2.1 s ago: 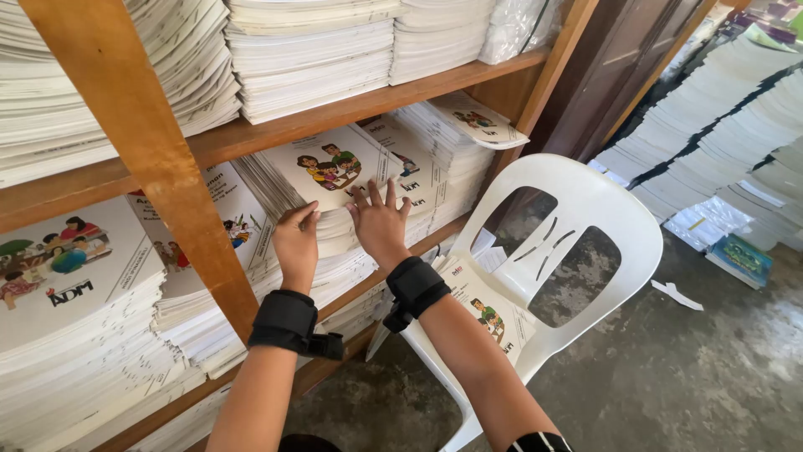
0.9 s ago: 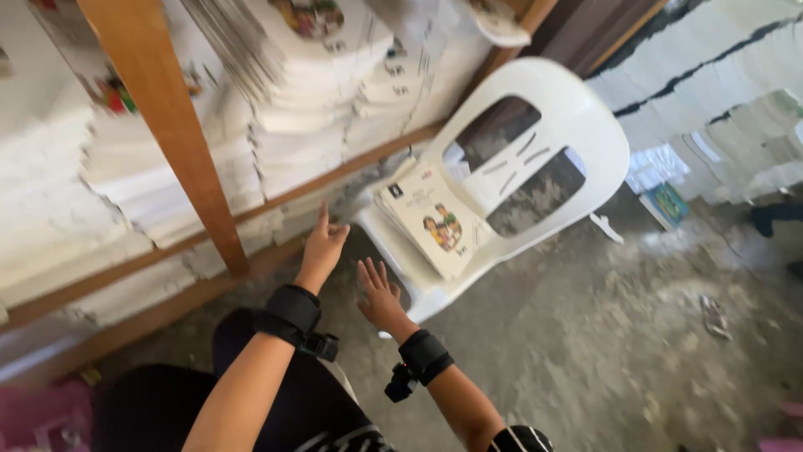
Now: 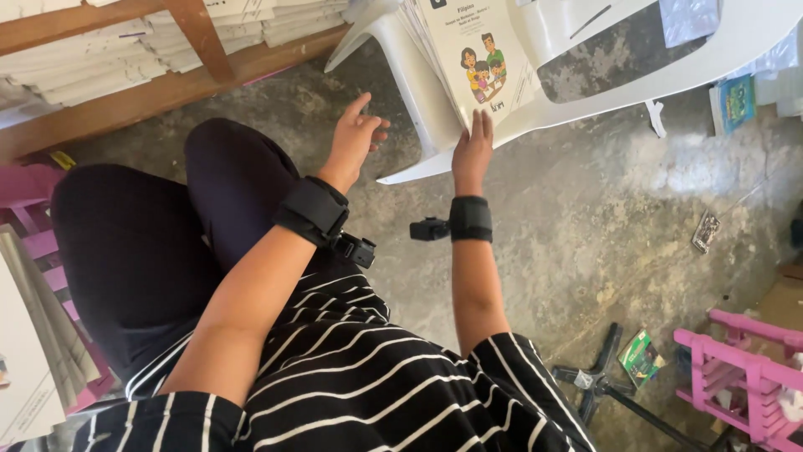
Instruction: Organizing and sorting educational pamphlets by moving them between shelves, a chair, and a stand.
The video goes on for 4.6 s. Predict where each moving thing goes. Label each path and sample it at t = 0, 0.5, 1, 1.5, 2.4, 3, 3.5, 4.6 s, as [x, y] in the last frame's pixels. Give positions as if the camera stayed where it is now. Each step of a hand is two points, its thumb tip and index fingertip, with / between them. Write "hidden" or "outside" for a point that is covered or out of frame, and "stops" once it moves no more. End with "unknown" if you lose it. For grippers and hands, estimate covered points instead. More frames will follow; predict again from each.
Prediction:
white Filipino booklet: [478, 59] [467, 65] [414, 95] [403, 86] [489, 12] outside outside outside
left hand: [375, 121]/[367, 97] [377, 125]/[375, 105] [411, 136]/[384, 132] [383, 139]/[376, 126] [420, 55]/[402, 42] outside outside outside
right hand: [465, 130]/[475, 109] [445, 138]/[451, 123] [402, 169]/[403, 162] [377, 178]/[374, 160] [495, 136]/[498, 124] outside outside outside

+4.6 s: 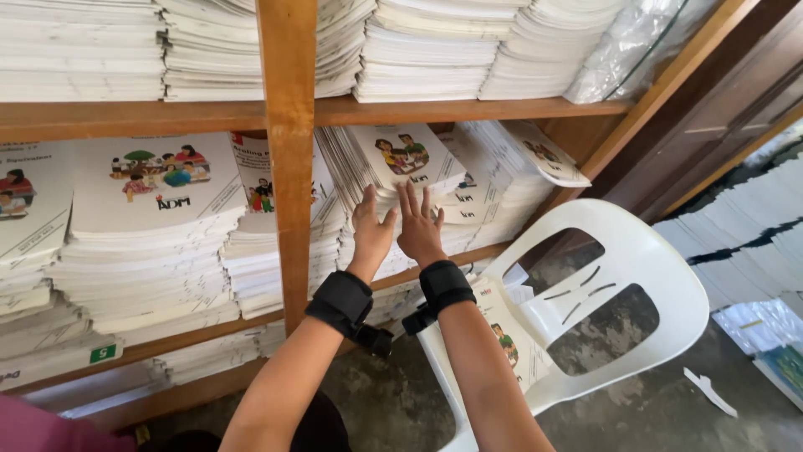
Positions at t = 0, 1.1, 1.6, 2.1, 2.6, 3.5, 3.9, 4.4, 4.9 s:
white Filipino booklet: [401, 152] hidden hidden hidden hidden hidden hidden hidden [371, 158]
white Filipino booklet: [503, 336] [503, 336] [503, 336] [430, 308] [413, 324] [367, 352] [377, 359] [391, 330] [409, 246]
left hand: [394, 210]/[372, 186] [396, 335]/[381, 317] [397, 337]/[385, 319] [395, 340]/[385, 321] [395, 348]/[387, 328] [415, 367]/[401, 355] [405, 373]/[395, 354] [396, 349]/[387, 329] [397, 285]/[388, 263]
right hand: [412, 236]/[400, 186] [467, 362]/[474, 338] [459, 343]/[465, 328] [461, 342]/[463, 331] [457, 359]/[455, 357] [408, 388]/[404, 379] [444, 388]/[441, 373] [453, 366]/[449, 358] [479, 296]/[481, 288]

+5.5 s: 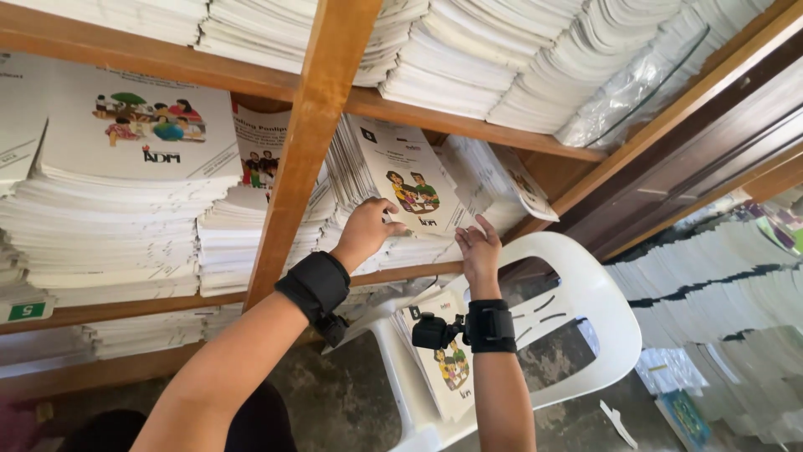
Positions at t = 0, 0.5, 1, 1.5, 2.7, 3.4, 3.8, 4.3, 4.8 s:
white Filipino booklet: [409, 183] [406, 166] [397, 157] [374, 172] stops
Araling Panlipunan booklet: hidden hidden hidden hidden hidden hidden outside outside [3, 199]
left hand: [407, 230]/[396, 213] [391, 201]/[389, 200] [374, 242]/[373, 231] [165, 287]/[186, 279] outside outside outside outside outside
right hand: [472, 229]/[478, 216] [408, 239]/[395, 195] [407, 227]/[391, 183] [409, 216]/[413, 178] outside outside outside [76, 287]/[91, 269] [270, 318]/[270, 293]

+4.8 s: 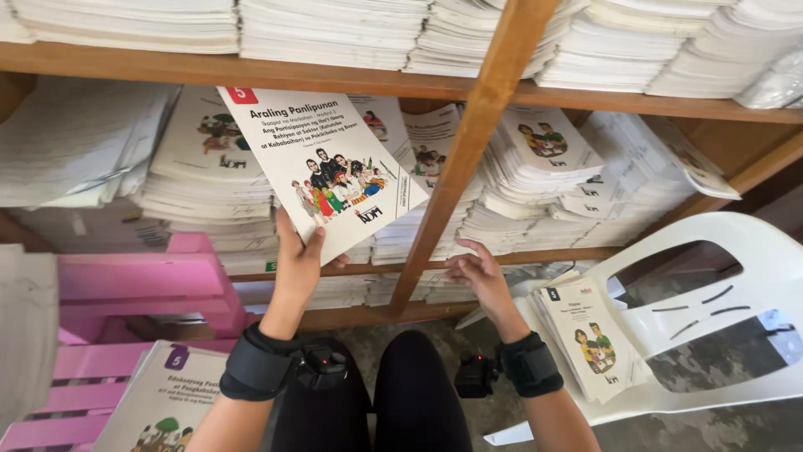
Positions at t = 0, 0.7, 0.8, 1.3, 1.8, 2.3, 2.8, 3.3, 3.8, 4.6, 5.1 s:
Araling Panlipunan booklet: [326, 166] [437, 136] [440, 139] [443, 140] [432, 141] [430, 144] [430, 153] [432, 151] [431, 149] [435, 141] [441, 129]
left hand: [315, 227]/[289, 199] [419, 148]/[405, 125] [429, 152]/[416, 128] [437, 175]/[417, 140] [420, 182]/[418, 165] [404, 182]/[405, 163] [403, 206]/[394, 197] [401, 197]/[400, 188] [406, 191]/[408, 182] [422, 210]/[431, 190] [238, 267]/[233, 238]
right hand: [462, 259]/[459, 240] [518, 268]/[513, 254] [516, 258]/[512, 244] [462, 203]/[464, 193] [460, 209]/[461, 190] [460, 208]/[462, 190] [460, 216]/[460, 216] [468, 210]/[468, 197] [470, 204]/[470, 182] [455, 225]/[460, 201] [348, 247]/[342, 236]

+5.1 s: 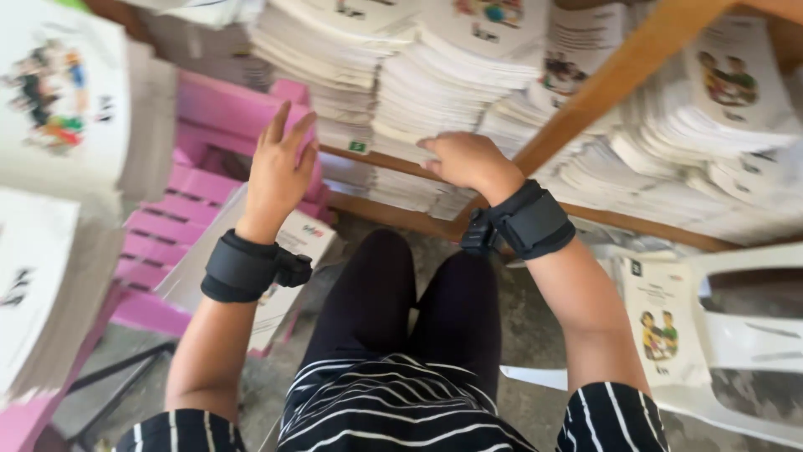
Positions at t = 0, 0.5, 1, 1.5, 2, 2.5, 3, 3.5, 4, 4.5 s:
Araling Panlipunan booklet: [48, 88] [48, 88] [48, 88] [27, 72] [138, 82] [248, 63] [412, 36] [554, 44] [588, 68] [585, 64]
left hand: [312, 149]/[314, 116] [188, 201]/[147, 174] [168, 201]/[120, 172] [170, 200]/[143, 177] [171, 193]/[170, 183] [293, 155]/[272, 134] [421, 121]/[405, 96] [523, 68]/[512, 36] [555, 92]/[545, 60] [555, 112]/[554, 105]
right hand: [426, 165]/[424, 151] [202, 108]/[150, 64] [178, 112]/[109, 77] [128, 127]/[98, 122] [210, 135]/[195, 131] [389, 158]/[381, 150] [567, 182]/[560, 175] [634, 183]/[624, 177] [619, 159]/[619, 129] [582, 148]/[583, 129]

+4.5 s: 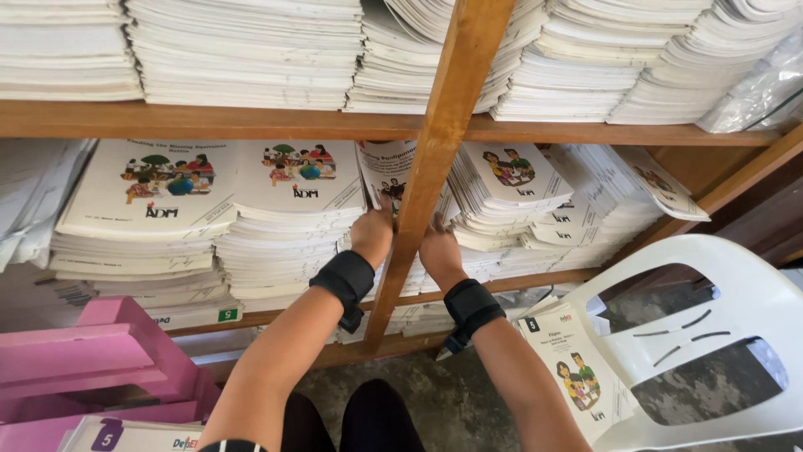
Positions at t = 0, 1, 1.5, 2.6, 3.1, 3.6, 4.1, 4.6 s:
Araling Panlipunan booklet: [391, 180] [397, 162] stops
Araling Panlipunan booklet: outside outside outside outside outside outside [128, 309] [362, 193]
left hand: [383, 223]/[383, 216] [363, 265]/[356, 244] [181, 338]/[187, 322] outside outside [36, 446]/outside [233, 304]/[202, 286] [347, 231]/[330, 208]
right hand: [423, 238]/[417, 223] [431, 252]/[419, 228] [342, 321]/[338, 307] outside [10, 410]/outside [146, 383]/[97, 387] [355, 299]/[345, 294] [464, 301]/[459, 297]

